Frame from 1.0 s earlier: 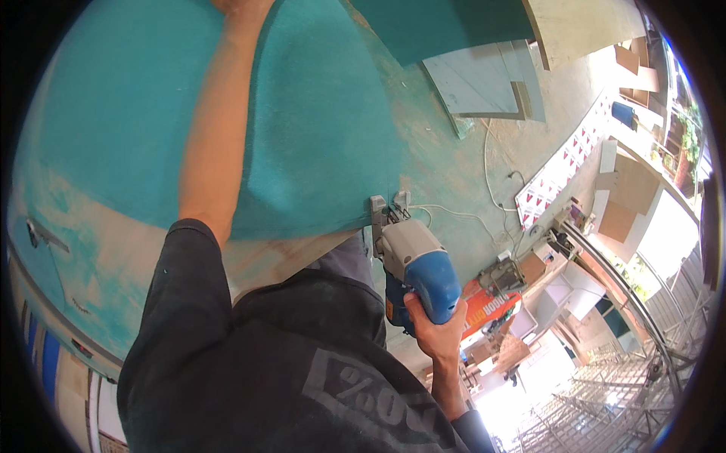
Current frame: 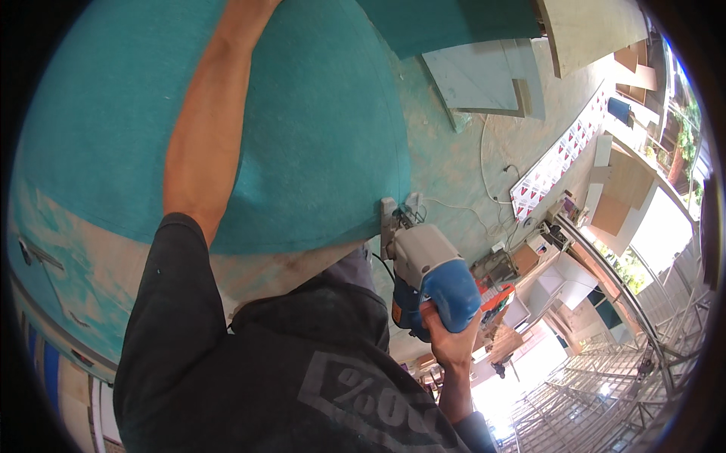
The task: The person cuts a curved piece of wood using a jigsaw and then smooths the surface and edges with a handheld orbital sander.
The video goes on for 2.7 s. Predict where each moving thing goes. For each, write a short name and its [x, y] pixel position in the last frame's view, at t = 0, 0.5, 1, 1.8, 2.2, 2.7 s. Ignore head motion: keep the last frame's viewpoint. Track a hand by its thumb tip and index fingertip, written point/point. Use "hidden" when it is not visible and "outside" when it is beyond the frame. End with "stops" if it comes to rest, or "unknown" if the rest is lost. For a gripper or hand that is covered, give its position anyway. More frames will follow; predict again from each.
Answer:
blue and grey jigsaw: [429, 272] [427, 267] [422, 291] [428, 287] [431, 283] [433, 277]
large teal wooden board: [233, 125] [228, 126] [244, 159] [244, 179] [239, 185] [233, 185]
left hand: outside outside outside/[306, 1] outside/[280, 4] outside/[281, 4] outside/[274, 3]

